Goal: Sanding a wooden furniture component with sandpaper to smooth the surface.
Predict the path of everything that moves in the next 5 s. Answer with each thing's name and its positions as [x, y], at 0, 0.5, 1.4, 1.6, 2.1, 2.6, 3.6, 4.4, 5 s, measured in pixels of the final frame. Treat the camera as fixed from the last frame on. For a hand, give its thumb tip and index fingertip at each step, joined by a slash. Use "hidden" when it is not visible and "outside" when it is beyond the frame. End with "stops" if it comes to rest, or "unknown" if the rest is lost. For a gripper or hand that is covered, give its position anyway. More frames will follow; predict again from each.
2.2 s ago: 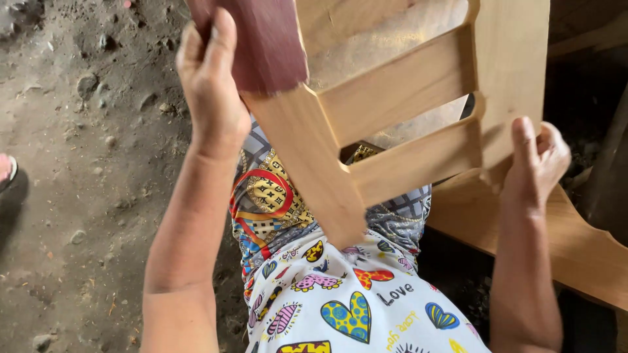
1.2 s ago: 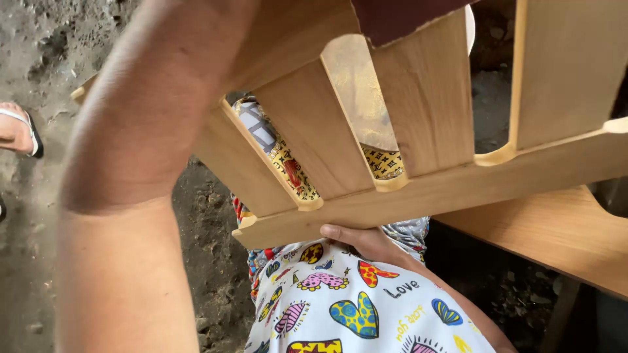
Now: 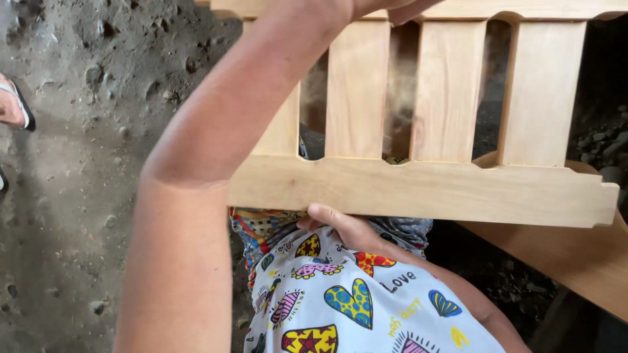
slatted light wooden panel: [402, 103] [403, 101] [370, 118] [365, 121] [371, 110] [373, 118] [380, 119] [372, 106] [335, 111]
folded maroon sandpaper: hidden hidden [210, 118] [300, 135] [174, 120] [332, 146] [209, 83] [161, 86] [383, 186]
right hand: [312, 209]/[302, 225] [293, 176]/[280, 179] [511, 220]/[450, 197] [554, 211]/[530, 177] [543, 199]/[534, 163] [547, 203]/[533, 171] [557, 220]/[530, 188] [542, 221]/[527, 190] [540, 225]/[540, 226]

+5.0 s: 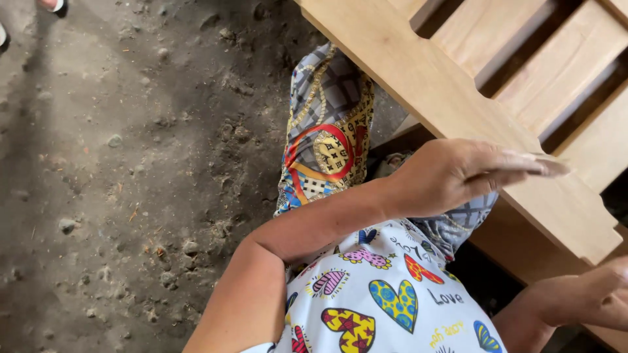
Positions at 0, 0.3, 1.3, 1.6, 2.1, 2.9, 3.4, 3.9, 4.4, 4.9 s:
slatted light wooden panel: [510, 83] [510, 83] [509, 108] [505, 97] [497, 86] [498, 90] [518, 46] [514, 54] [503, 58] [496, 67]
folded maroon sandpaper: [525, 169] [511, 171] [496, 151] [605, 207] [587, 187] [559, 180] [621, 155] [474, 79] [619, 162] outside
left hand: [522, 186]/[556, 168] [494, 167]/[487, 182] [426, 53]/[403, 59] [425, 48]/[403, 57] [431, 45]/[426, 38] [428, 51]/[419, 37] [443, 66]/[433, 46] [442, 25]/[423, 24] [443, 22]/[439, 3] [439, 31]/[428, 28]
right hand: [613, 254]/[609, 255] [507, 200]/[535, 164] [469, 171]/[476, 151] [584, 221]/[585, 201] [564, 198]/[562, 180] [520, 189]/[539, 173] [588, 175]/[600, 150] [459, 103]/[464, 83] [595, 170]/[585, 158] [606, 191]/[605, 172]

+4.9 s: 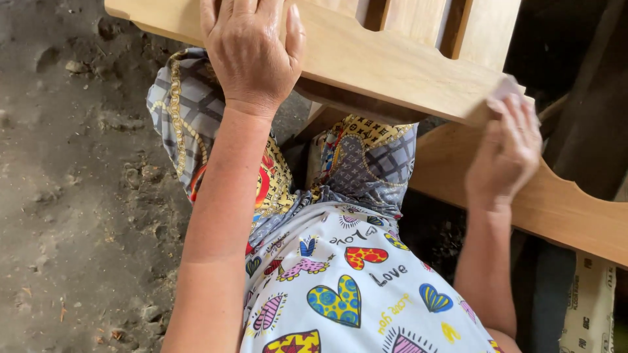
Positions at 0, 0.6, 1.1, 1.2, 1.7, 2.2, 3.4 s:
slatted light wooden panel: [363, 34] [361, 33] [368, 37] [366, 38] [365, 40] [377, 34] [386, 26]
folded maroon sandpaper: [507, 98] [446, 88] [359, 37] [357, 38] [478, 92] [425, 91] [351, 68]
left hand: [292, 10]/[280, 9] [289, 11]/[284, 0] [287, 9]/[278, 13] [288, 10]/[278, 8] [292, 10]/[281, 9] [374, 40]/outside [369, 84]/[380, 72]
right hand: [496, 118]/[490, 101] [438, 110]/[427, 97] [341, 66]/[342, 42] [344, 67]/[343, 42] [469, 102]/[454, 92] [450, 96]/[448, 121] [494, 96]/[496, 80]

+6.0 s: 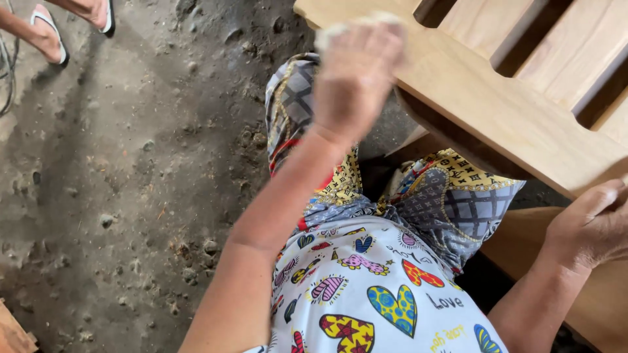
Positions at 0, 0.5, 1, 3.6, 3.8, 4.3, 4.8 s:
slatted light wooden panel: hidden hidden [520, 61] hidden [517, 73] [513, 78] [509, 81]
folded maroon sandpaper: [361, 34] [449, 82] [533, 127] [335, 14] [473, 70] [335, 5] [586, 168]
left hand: [390, 51]/[399, 45] [337, 5]/[319, 28] [527, 146]/[576, 135] [386, 19]/[384, 7] [498, 95]/[511, 81] [382, 22]/[382, 1] [565, 188]/[619, 169]

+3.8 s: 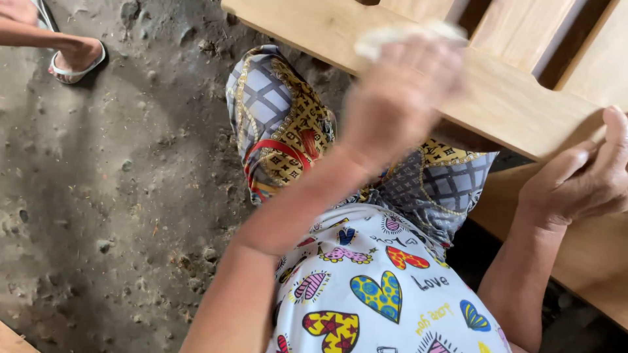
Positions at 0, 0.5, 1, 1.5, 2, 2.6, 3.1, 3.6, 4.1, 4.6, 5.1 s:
slatted light wooden panel: [461, 44] [461, 47] [459, 50] [455, 55] [462, 52] [454, 45] [453, 47] [433, 54] [450, 32] stops
folded maroon sandpaper: [412, 51] [255, 3] [547, 132] [264, 8] [536, 145] [618, 150] [479, 106] [627, 154] [559, 116] [502, 136] [473, 170]
left hand: [442, 74]/[453, 57] [310, 12]/outside [529, 155]/[578, 129] [315, 24]/outside [528, 193]/[579, 139] [424, 110]/[438, 62] [422, 104]/[427, 65] [420, 103]/[428, 65] [420, 102]/[429, 63] [441, 130]/[438, 66] [453, 184]/[485, 145]
right hand: [603, 137]/[609, 110] [626, 154]/outside outside outside [623, 178]/outside [581, 161]/[600, 131] [435, 125]/[447, 95] [579, 158]/[606, 126] [511, 134]/[529, 104] [479, 150]/[487, 131] [485, 192]/[474, 162]

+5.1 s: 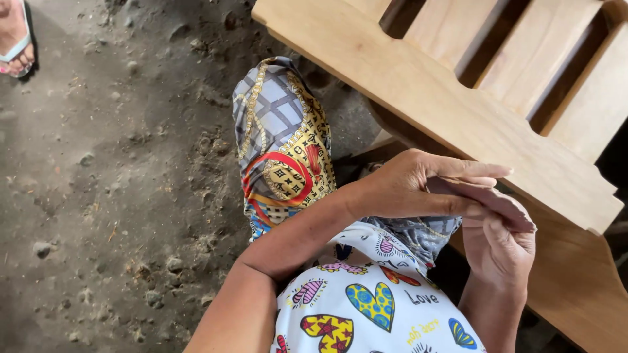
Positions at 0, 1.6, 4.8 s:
slatted light wooden panel: [476, 69] [463, 73] [475, 66]
folded maroon sandpaper: [486, 199] [311, 26] [320, 15]
left hand: [473, 211]/[502, 178] [337, 29]/[331, 17] [334, 16]/outside
right hand: [492, 219]/[482, 191] [587, 204]/[564, 228] [520, 174]/[574, 148]

